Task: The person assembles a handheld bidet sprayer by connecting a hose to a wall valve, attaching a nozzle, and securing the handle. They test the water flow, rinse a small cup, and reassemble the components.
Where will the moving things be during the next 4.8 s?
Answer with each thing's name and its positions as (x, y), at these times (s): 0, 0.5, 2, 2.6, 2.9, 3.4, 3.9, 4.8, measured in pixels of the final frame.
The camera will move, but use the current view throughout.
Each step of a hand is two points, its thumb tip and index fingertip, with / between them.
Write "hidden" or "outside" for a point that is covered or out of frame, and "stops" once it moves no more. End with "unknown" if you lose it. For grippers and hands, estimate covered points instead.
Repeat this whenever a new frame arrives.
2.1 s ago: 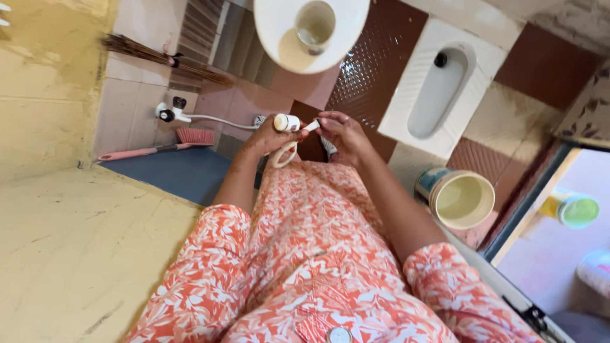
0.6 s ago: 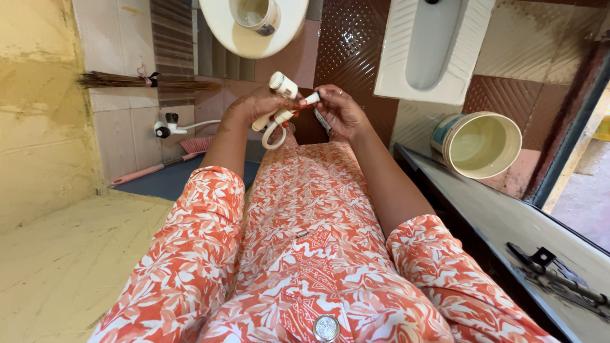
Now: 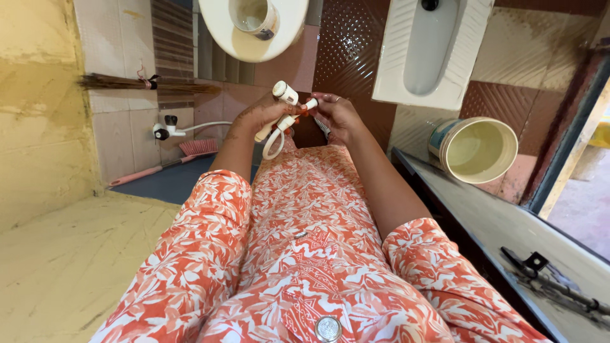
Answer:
white bidet sprayer head: (280, 101) (266, 104) (167, 111) (163, 113) (161, 109) (182, 96) (257, 86) (228, 85)
white flexible hose: (270, 156) (283, 147) (250, 75) (248, 72) (253, 75) (263, 80) (235, 66) (207, 58)
left hand: (303, 109)/(300, 109) (281, 100)/(283, 108) (167, 113)/(160, 102) (165, 112)/(154, 110) (163, 112)/(151, 111) (189, 99)/(180, 96) (263, 76)/(265, 78) (243, 67)/(250, 75)
right hand: (324, 94)/(313, 96) (318, 97)/(309, 103) (328, 76)/(321, 81) (325, 71)/(321, 73) (335, 81)/(332, 85) (341, 98)/(340, 100) (311, 99)/(314, 105) (264, 56)/(261, 63)

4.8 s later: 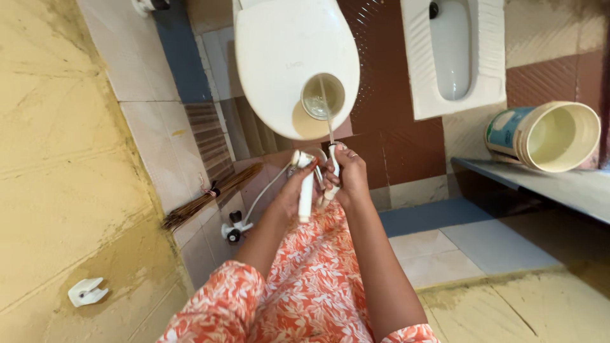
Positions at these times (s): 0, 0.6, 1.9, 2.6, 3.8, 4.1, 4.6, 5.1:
white bidet sprayer head: (306, 186) (313, 176) (304, 191) (287, 171) (296, 115) (355, 117) (375, 129) (363, 124)
white flexible hose: (282, 171) (291, 154) (286, 154) (256, 191) (336, 179) (376, 228) (401, 255) (403, 263)
left hand: (315, 162)/(324, 166) (324, 153)/(326, 152) (323, 173)/(321, 173) (281, 150)/(290, 150) (287, 100)/(275, 103) (364, 95)/(349, 91) (387, 114)/(364, 103) (376, 108)/(358, 96)
right hand: (339, 146)/(338, 153) (336, 128)/(326, 135) (329, 135)/(320, 143) (326, 136)/(320, 148) (372, 166)/(371, 171) (413, 212)/(406, 218) (439, 252)/(428, 257) (430, 263)/(418, 267)

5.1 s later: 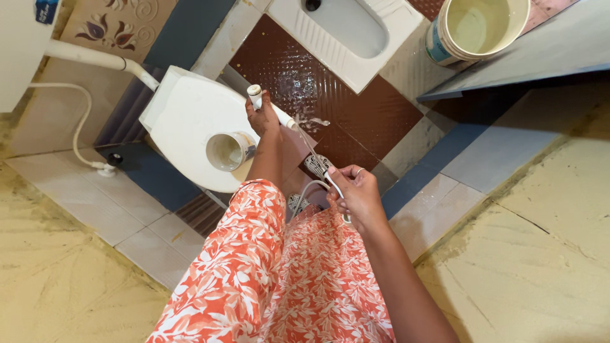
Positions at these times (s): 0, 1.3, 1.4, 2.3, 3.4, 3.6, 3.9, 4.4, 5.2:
white bidet sprayer head: (272, 109) (265, 105) (265, 106) (268, 107) (287, 112) (298, 112) (305, 106) (296, 97) (265, 102)
white flexible hose: (315, 182) (327, 181) (328, 182) (332, 179) (316, 176) (308, 170) (317, 153) (316, 152) (306, 151)
left hand: (266, 92)/(254, 95) (255, 87)/(233, 89) (255, 87)/(234, 88) (259, 88)/(237, 91) (278, 87)/(255, 96) (291, 90)/(271, 97) (299, 87)/(286, 92) (287, 77)/(275, 85) (257, 87)/(245, 101)
right hand: (331, 168)/(334, 177) (349, 152)/(353, 159) (350, 152)/(354, 158) (348, 151)/(353, 158) (325, 132)/(322, 127) (323, 143)/(327, 123) (327, 122)/(331, 123) (324, 117)/(336, 114) (298, 123)/(311, 136)

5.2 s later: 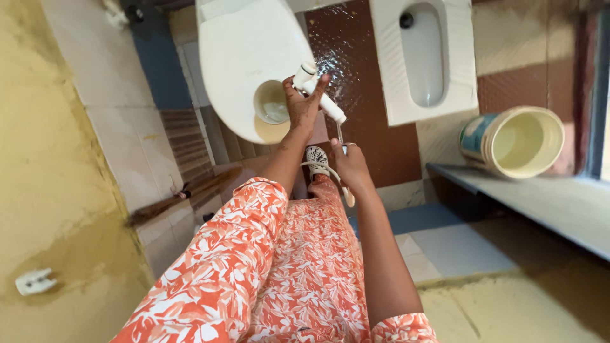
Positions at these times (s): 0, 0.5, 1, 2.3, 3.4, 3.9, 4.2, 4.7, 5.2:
white bidet sprayer head: (319, 95) (245, 117) (198, 198) (207, 194) (199, 200) (203, 202) (180, 175) (11, 253) outside
white flexible hose: (322, 167) (266, 177) (227, 172) (278, 152) (231, 146) (165, 173) (126, 188) (85, 266) (105, 275)
black valve knob: (209, 217) (209, 217) (209, 217) (196, 199) (181, 201) (181, 218) stops
left hand: (327, 79)/(300, 76) (240, 97)/(226, 96) (203, 197)/(192, 197) (201, 197)/(195, 194) (200, 204)/(196, 199) (179, 196)/(192, 193) (154, 181)/(168, 170) outside outside
right hand: (335, 139)/(335, 157) (268, 149)/(279, 166) (243, 135)/(256, 152) (309, 72)/(324, 98) (243, 91)/(253, 115) (193, 152)/(201, 156) (140, 181)/(147, 177) (81, 238)/(81, 233) (78, 250)/(74, 242)

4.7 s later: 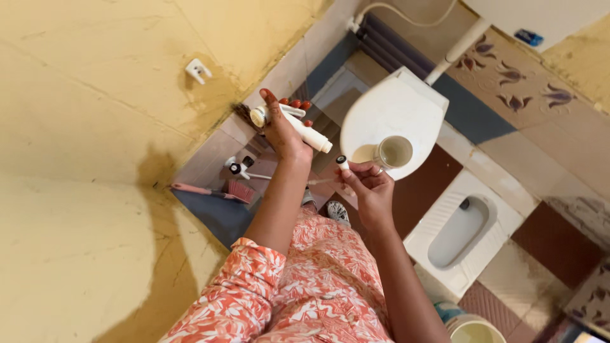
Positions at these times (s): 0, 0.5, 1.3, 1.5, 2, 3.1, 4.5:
white bidet sprayer head: (294, 126) (318, 132) (323, 117) (318, 109) (294, 111) (279, 188) (302, 183)
white flexible hose: (318, 181) (337, 204) (353, 211) (343, 204) (333, 187) (375, 171) (346, 201)
left hand: (262, 92)/(285, 103) (308, 90)/(314, 96) (328, 120)/(332, 110) (323, 119)/(325, 104) (285, 106)/(292, 89) (291, 183)/(295, 187) (308, 181)/(308, 184)
right hand: (346, 171)/(347, 168) (351, 179)/(351, 173) (348, 177)/(352, 176) (353, 175)/(351, 170) (341, 191)/(340, 171) (505, 136)/(489, 143) (366, 207)/(365, 212)

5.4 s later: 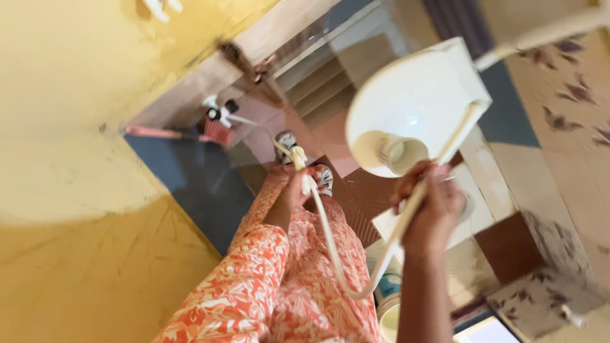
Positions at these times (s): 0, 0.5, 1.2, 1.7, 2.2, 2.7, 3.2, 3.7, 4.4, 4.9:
white bidet sprayer head: (300, 164) (380, 151) (379, 129) (392, 149) (407, 214) (407, 215) (392, 206) (377, 178) (459, 186) (452, 176)
white flexible hose: (348, 291) (461, 181) (471, 128) (431, 174) (457, 245) (428, 252) (425, 242) (406, 278) (387, 280) (402, 270)
left hand: (308, 169)/(314, 172) (390, 147)/(402, 151) (394, 125)/(439, 118) (398, 172)/(398, 154) (410, 240)/(416, 232) (423, 240)/(427, 232) (405, 233)/(407, 228) (398, 213)/(394, 200) (505, 218)/(483, 181) (437, 168)/(468, 158)
right hand: (434, 171)/(421, 174) outside/(593, 233) (446, 128)/(428, 124) (497, 190)/(483, 175) (558, 266)/(580, 258) (503, 245)/(512, 229) (512, 253)/(506, 222) (460, 286)/(483, 258) (426, 246)/(435, 229) (436, 252)/(457, 234)

